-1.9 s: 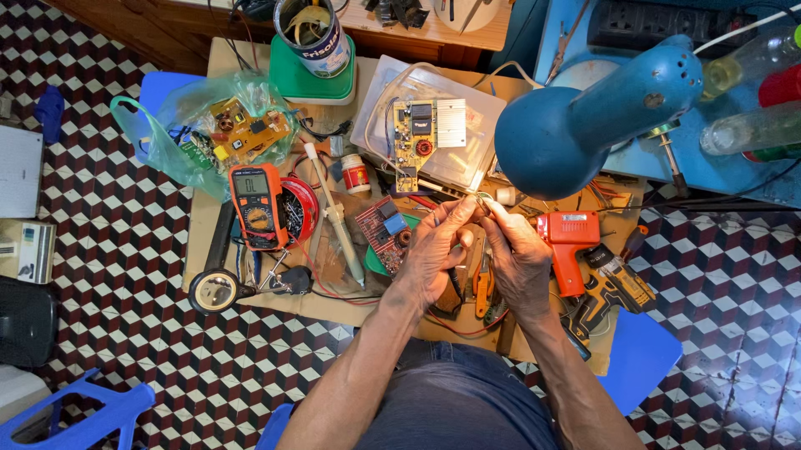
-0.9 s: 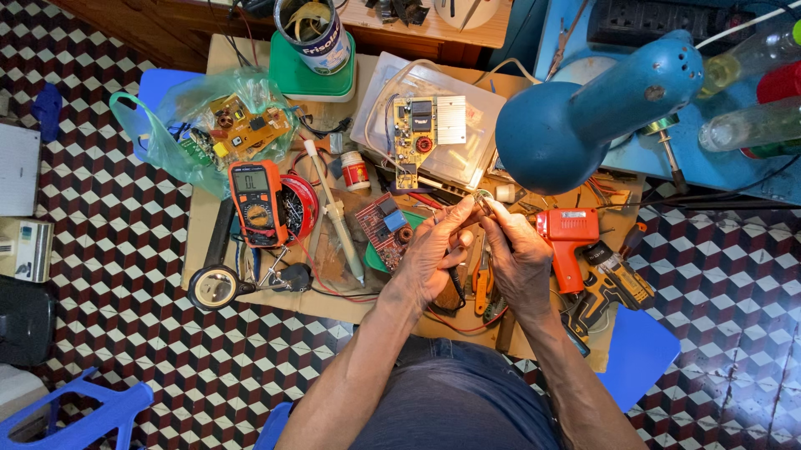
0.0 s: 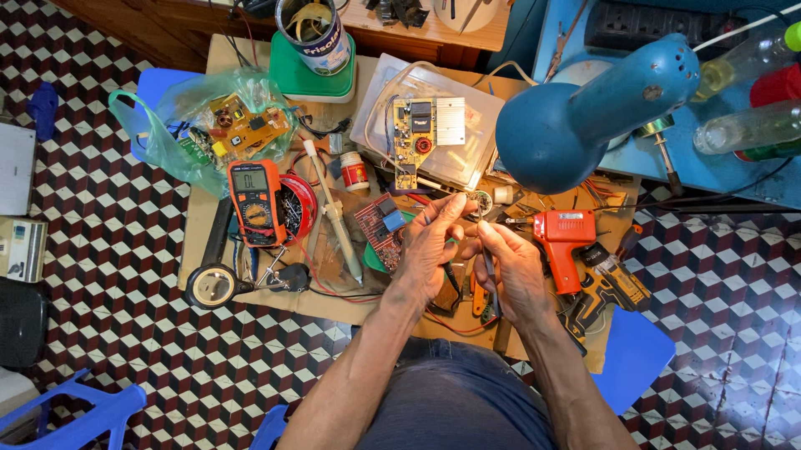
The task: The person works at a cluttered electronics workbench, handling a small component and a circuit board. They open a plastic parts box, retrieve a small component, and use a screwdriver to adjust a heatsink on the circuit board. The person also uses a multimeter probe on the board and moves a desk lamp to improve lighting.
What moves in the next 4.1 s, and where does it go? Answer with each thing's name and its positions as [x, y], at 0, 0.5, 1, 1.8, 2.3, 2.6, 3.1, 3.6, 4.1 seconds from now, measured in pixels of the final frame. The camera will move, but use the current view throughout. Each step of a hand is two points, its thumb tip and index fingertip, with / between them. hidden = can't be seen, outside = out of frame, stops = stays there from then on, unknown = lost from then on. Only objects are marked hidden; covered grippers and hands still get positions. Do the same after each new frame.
red multimeter probe: [486, 250] [484, 251] [479, 216] [475, 215] stops
right hand: [487, 225]/[469, 232] [483, 224]/[466, 232] [480, 227]/[476, 222] [477, 226]/[473, 221] [476, 221]/[476, 217] [474, 222]/[474, 220] [472, 219]/[472, 220] [474, 223]/[477, 231] [473, 223]/[480, 237]

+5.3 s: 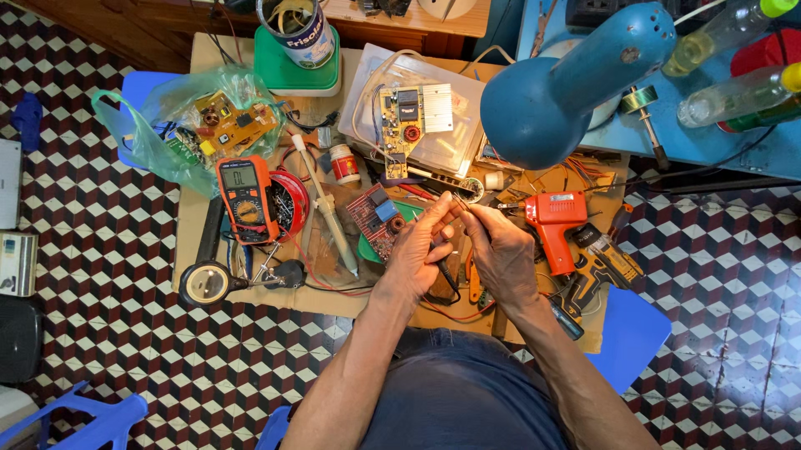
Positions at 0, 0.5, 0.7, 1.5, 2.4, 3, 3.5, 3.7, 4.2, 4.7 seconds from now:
yellow circuit board with silver heatsink: [411, 119] [411, 119] [411, 119] [411, 119] [411, 119] [411, 119] [411, 119] [405, 117] [440, 152] [401, 237]
black multimeter probe: [447, 275] [447, 276] [448, 276] [452, 277] [452, 279] [410, 290] [368, 309] [349, 299] [345, 274] [351, 276]
red multimeter probe: [463, 206] hidden hidden hidden hidden [490, 250] [505, 253] stops
left hand: [442, 197]/[451, 204] [445, 199]/[454, 206] [446, 197]/[456, 207] [451, 202]/[458, 205] [451, 205]/[456, 211] [405, 220]/[409, 221] [352, 242]/[363, 244] [332, 232]/[343, 238] [332, 211]/[344, 217] [336, 209]/[345, 213]
right hand: [465, 216]/[465, 204] [466, 216]/[466, 202] [466, 216]/[466, 204] [468, 215]/[470, 206] [469, 218]/[469, 211] [490, 250]/[498, 239] [434, 161]/[428, 122] [435, 130]/[419, 81] [474, 163]/[479, 129] [413, 271]/[442, 234]

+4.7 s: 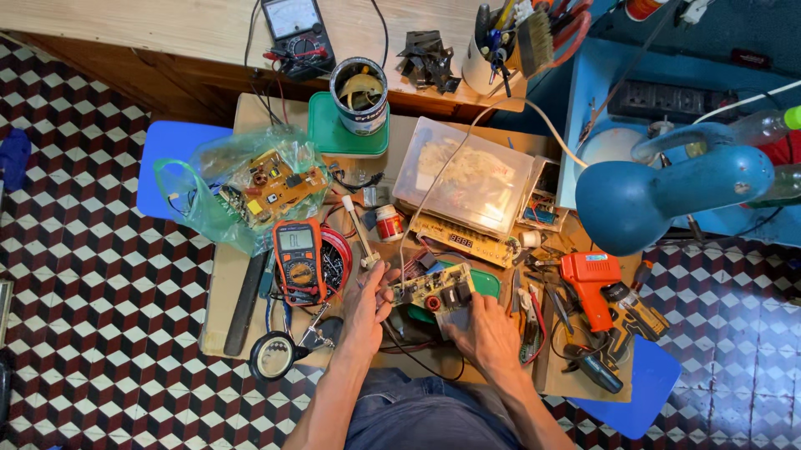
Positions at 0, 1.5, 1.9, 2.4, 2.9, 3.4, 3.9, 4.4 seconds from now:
yellow circuit board with silver heatsink: [438, 294] [443, 295] [454, 302] [433, 312] [427, 313] [426, 309] [421, 305] [408, 285]
black multimeter probe: [390, 333] [437, 327] [494, 361] [465, 387] [466, 388] [461, 390] [456, 388] [427, 366]
left hand: [378, 265]/[385, 269] [450, 263]/[456, 264] [518, 287]/[528, 291] [466, 311]/[466, 305] [462, 314]/[464, 306] [456, 317]/[458, 308] [451, 317]/[454, 310] [426, 300]/[430, 292]
right hand: [449, 328]/[476, 292] [463, 265]/[460, 249] [544, 285]/[533, 279] [643, 231]/[636, 212] [643, 234]/[644, 202] [644, 219]/[643, 197] [613, 233]/[608, 228] [549, 224]/[543, 219]

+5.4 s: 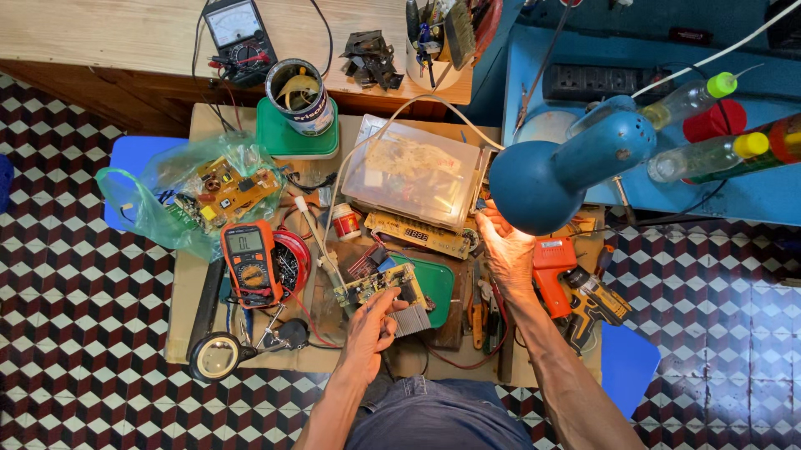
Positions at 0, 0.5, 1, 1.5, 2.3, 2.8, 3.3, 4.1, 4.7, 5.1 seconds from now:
yellow circuit board with silver heatsink: [388, 297] [383, 304] [396, 308] [372, 300] [386, 307] stops
translucent plastic box with torn label residue: [414, 171] [414, 171] [414, 171] [414, 171] [414, 171] [412, 177] [400, 177] [415, 218] [418, 240] [470, 282]
left hand: [389, 294]/[398, 291] [391, 301]/[401, 298] [386, 297]/[399, 296] [403, 275]/[422, 270] [353, 190]/[348, 188] [360, 166]/[350, 163] [357, 157]/[351, 168] [362, 195]/[363, 201] [337, 186]/[348, 193] [352, 219]/[351, 216]
right hand: [480, 217]/[487, 204] [514, 204]/[519, 201] [516, 191]/[524, 184] [434, 328]/[433, 312] [469, 284]/[482, 275] [455, 218]/[459, 220] [450, 214]/[455, 225] [462, 247]/[459, 243] [472, 275]/[465, 267] [515, 323]/[511, 313]

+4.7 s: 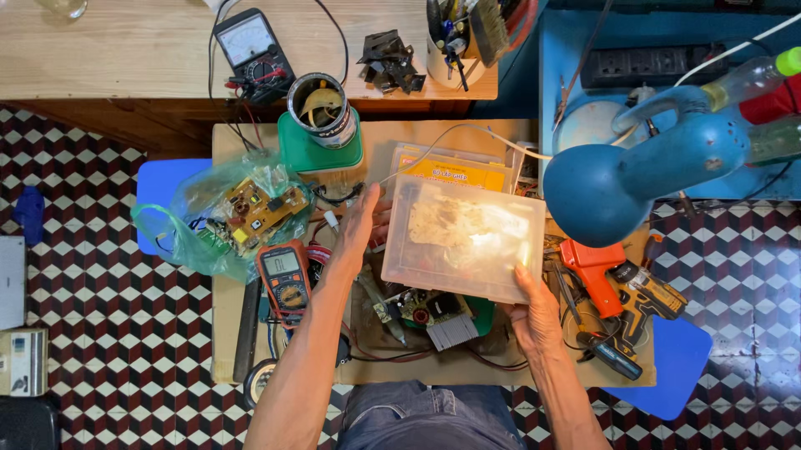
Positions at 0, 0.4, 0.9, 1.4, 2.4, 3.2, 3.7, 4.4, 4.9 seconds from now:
translucent plastic box with torn label residue: [463, 240] [514, 274] [560, 286] [555, 286] [448, 176] [449, 176] [449, 177] [442, 175] [435, 191]
left hand: [373, 189]/[382, 192] [387, 216]/[385, 212] [409, 197]/[386, 197] [401, 200]/[384, 194] [387, 172]/[375, 162] [394, 209]/[396, 218] [394, 210]/[397, 218] [403, 201]/[407, 209] [396, 193]/[390, 179]
right hand: [523, 272]/[511, 260] [569, 316]/[561, 303] [604, 345]/[604, 331] [599, 343]/[599, 333] [489, 209]/[492, 203] [486, 223]/[481, 228] [487, 224]/[482, 230] [495, 216]/[492, 222] [511, 236]/[482, 243]

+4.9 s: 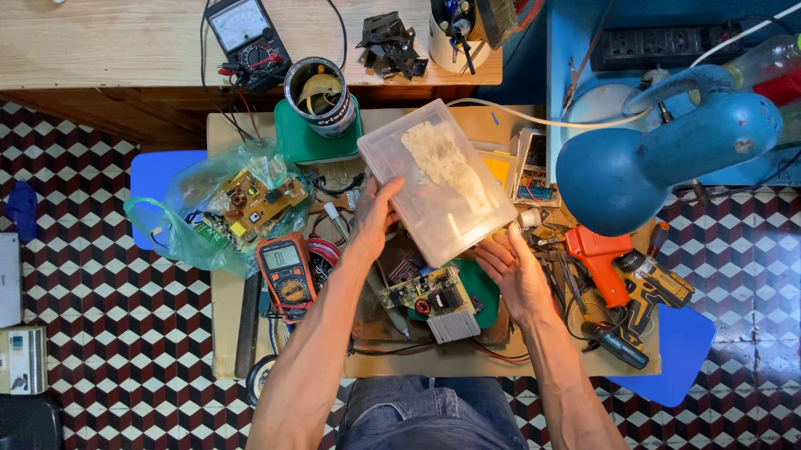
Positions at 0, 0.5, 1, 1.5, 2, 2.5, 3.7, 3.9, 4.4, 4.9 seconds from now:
translucent plastic box with torn label residue: [437, 183] [440, 225] [509, 243] [469, 207] [443, 168] [443, 163] [414, 141] [410, 146] [396, 160] [375, 164]
plastic box with large orange-yellow label: [496, 172] [496, 172] [496, 172] [496, 172] hidden hidden [429, 132] [428, 131] hidden hidden
clear plastic box with small yellow label and red logo: hidden hidden hidden hidden hidden hidden hidden [485, 151] [469, 142] [477, 195]
left hand: [398, 185]/[392, 171] [392, 166]/[409, 177] [411, 190]/[391, 187] [400, 188]/[388, 182] [395, 162]/[396, 170] [396, 160]/[387, 170] [373, 179]/[387, 175] [369, 183]/[383, 179] [354, 199]/[368, 194] [334, 205]/[345, 195]
right hand: [516, 228]/[486, 235] [467, 240]/[464, 224] [524, 263]/[527, 247] [479, 225]/[482, 218] [440, 198]/[423, 215] [496, 186]/[507, 198] [481, 178]/[475, 187] [479, 169]/[470, 174] [481, 161]/[466, 159] [493, 224]/[503, 217]

